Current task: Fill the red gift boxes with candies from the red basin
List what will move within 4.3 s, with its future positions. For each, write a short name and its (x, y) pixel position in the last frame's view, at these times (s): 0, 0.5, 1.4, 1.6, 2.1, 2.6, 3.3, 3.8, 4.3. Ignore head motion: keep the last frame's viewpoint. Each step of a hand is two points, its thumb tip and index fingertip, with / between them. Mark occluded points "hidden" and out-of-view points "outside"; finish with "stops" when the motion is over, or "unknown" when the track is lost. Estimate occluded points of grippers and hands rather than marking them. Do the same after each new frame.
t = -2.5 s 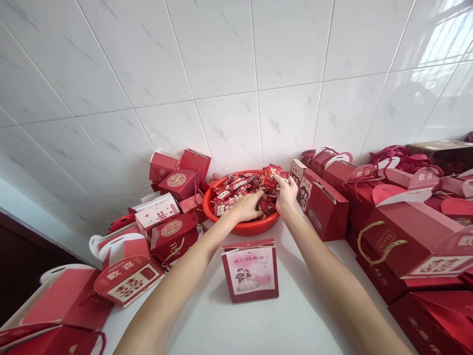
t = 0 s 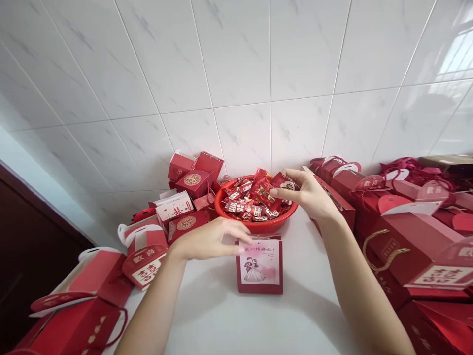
red gift box with pink wedding couple picture: (259, 264) (267, 261) (269, 260) (271, 262) (272, 260) (271, 262) (272, 264) (274, 258) (263, 232)
bunch of red and gold candy packets: (282, 187) (264, 204) (263, 215) (262, 217) (263, 217) (261, 230) (268, 242) hidden hidden
left hand: (249, 253)/(256, 249) (257, 233)/(261, 229) (261, 258)/(266, 234) (261, 258)/(268, 233) (262, 255)/(268, 234) (262, 257)/(270, 229) (262, 256)/(270, 226) (263, 242)/(274, 216) (243, 209)/(248, 204)
right hand: (269, 191)/(274, 191) (269, 209)/(271, 205) (269, 222)/(263, 222) (266, 223)/(264, 223) (270, 220)/(273, 225) (272, 234)/(268, 245) (279, 247)/(283, 262) (279, 216)/(274, 216) (270, 195)/(294, 209)

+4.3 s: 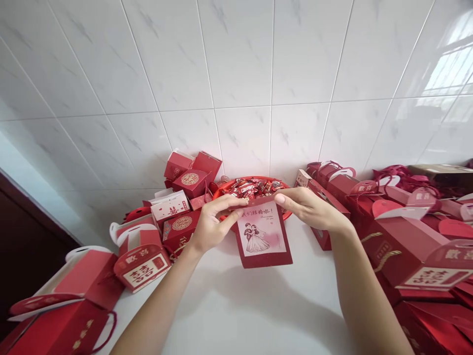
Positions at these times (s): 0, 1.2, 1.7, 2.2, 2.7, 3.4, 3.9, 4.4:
red gift box with pink wedding couple picture: (262, 233) outside outside (452, 214) (463, 218) stops
dark red gift box with round gold emblem and red cord: (63, 329) (63, 329) (63, 329) (63, 329) (63, 329) (63, 329) (81, 348) (132, 334)
pinkish red double-happiness box with white handles: (75, 283) (75, 283) (75, 283) (75, 283) (75, 283) (75, 283) (103, 276) (119, 266)
left hand: (243, 209)/(248, 205) (234, 204)/(235, 220) outside outside outside unknown

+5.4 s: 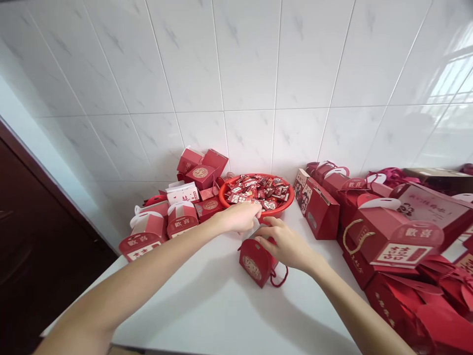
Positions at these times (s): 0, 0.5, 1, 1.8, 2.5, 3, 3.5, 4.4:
dark red gift box with round gold emblem and red cord: (259, 258) (277, 256) (270, 248) (254, 250) (249, 242) stops
left hand: (250, 222)/(257, 221) (264, 251)/(246, 241) (264, 235)/(259, 225) (255, 263)/(254, 236) (247, 207)/(248, 205) (248, 207)/(247, 210) (253, 213)/(259, 202) (258, 196)/(257, 198)
right hand: (257, 237)/(255, 243) (278, 242)/(278, 231) (293, 246)/(278, 220) (266, 235)/(264, 233) (258, 209)/(257, 208) (256, 195)/(264, 201) (265, 179)/(268, 190) (270, 181)/(269, 182)

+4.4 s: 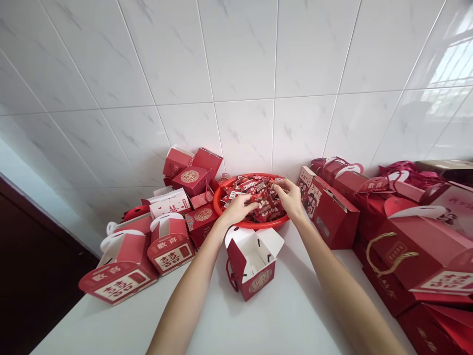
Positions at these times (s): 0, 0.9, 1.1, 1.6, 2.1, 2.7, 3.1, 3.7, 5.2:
handful of red and white wrapped candies: (275, 184) (257, 191) (256, 192) (259, 194) (260, 195) (275, 186) (275, 185) (283, 185) (280, 185)
left hand: (261, 204)/(259, 205) (252, 195)/(250, 191) (252, 194)/(250, 190) (251, 195)/(251, 190) (255, 201)/(248, 192) (257, 219)/(261, 215) (263, 223)/(260, 217) (265, 204)/(259, 209) (252, 218)/(245, 212)
right hand: (275, 185)/(273, 185) (259, 196)/(260, 195) (259, 197)/(257, 200) (260, 199)/(259, 183) (258, 196)/(259, 191) (269, 186)/(274, 187) (272, 181)/(274, 183) (281, 178)/(279, 181) (278, 180)/(277, 181)

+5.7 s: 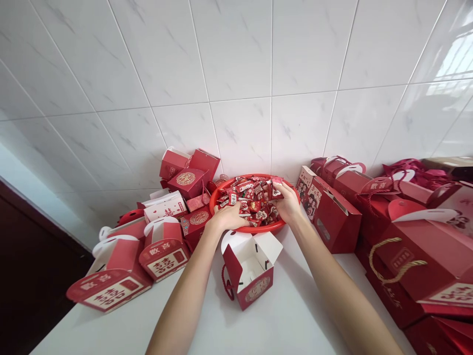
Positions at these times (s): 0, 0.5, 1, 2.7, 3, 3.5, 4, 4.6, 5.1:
handful of red and white wrapped candies: (276, 187) (276, 189) (276, 188) (277, 189) (276, 190) (275, 189) (268, 192) (262, 195) (265, 196)
left hand: (248, 223)/(242, 214) (248, 215)/(252, 194) (240, 198)/(239, 185) unknown
right hand: (272, 183)/(272, 183) (271, 183)/(273, 184) (271, 183)/(273, 185) (271, 184)/(272, 186) (271, 184)/(273, 185) (271, 184)/(273, 186) (264, 189)/(265, 188) (256, 197)/(259, 192) (257, 195)/(261, 191)

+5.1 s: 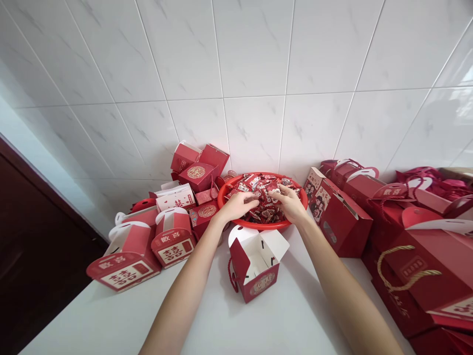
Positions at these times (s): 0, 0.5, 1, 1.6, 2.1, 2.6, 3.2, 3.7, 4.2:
handful of red and white wrapped candies: (274, 193) (274, 191) (274, 190) (275, 191) (278, 190) (277, 190) (274, 192) (280, 188) (287, 188)
left hand: (259, 203)/(262, 200) (258, 211)/(257, 212) (255, 186)/(246, 199) (253, 195)/(255, 193) (260, 208)/(254, 194) (254, 207)/(258, 197) (252, 195)/(250, 188) (249, 189)/(249, 190) (249, 218)/(245, 220)
right hand: (266, 192)/(270, 189) (269, 187)/(271, 189) (272, 187)/(274, 186) (275, 185)/(278, 185) (276, 185)/(279, 186) (275, 185)/(277, 185) (269, 190)/(270, 189) (276, 184)/(279, 184) (282, 182)/(285, 183)

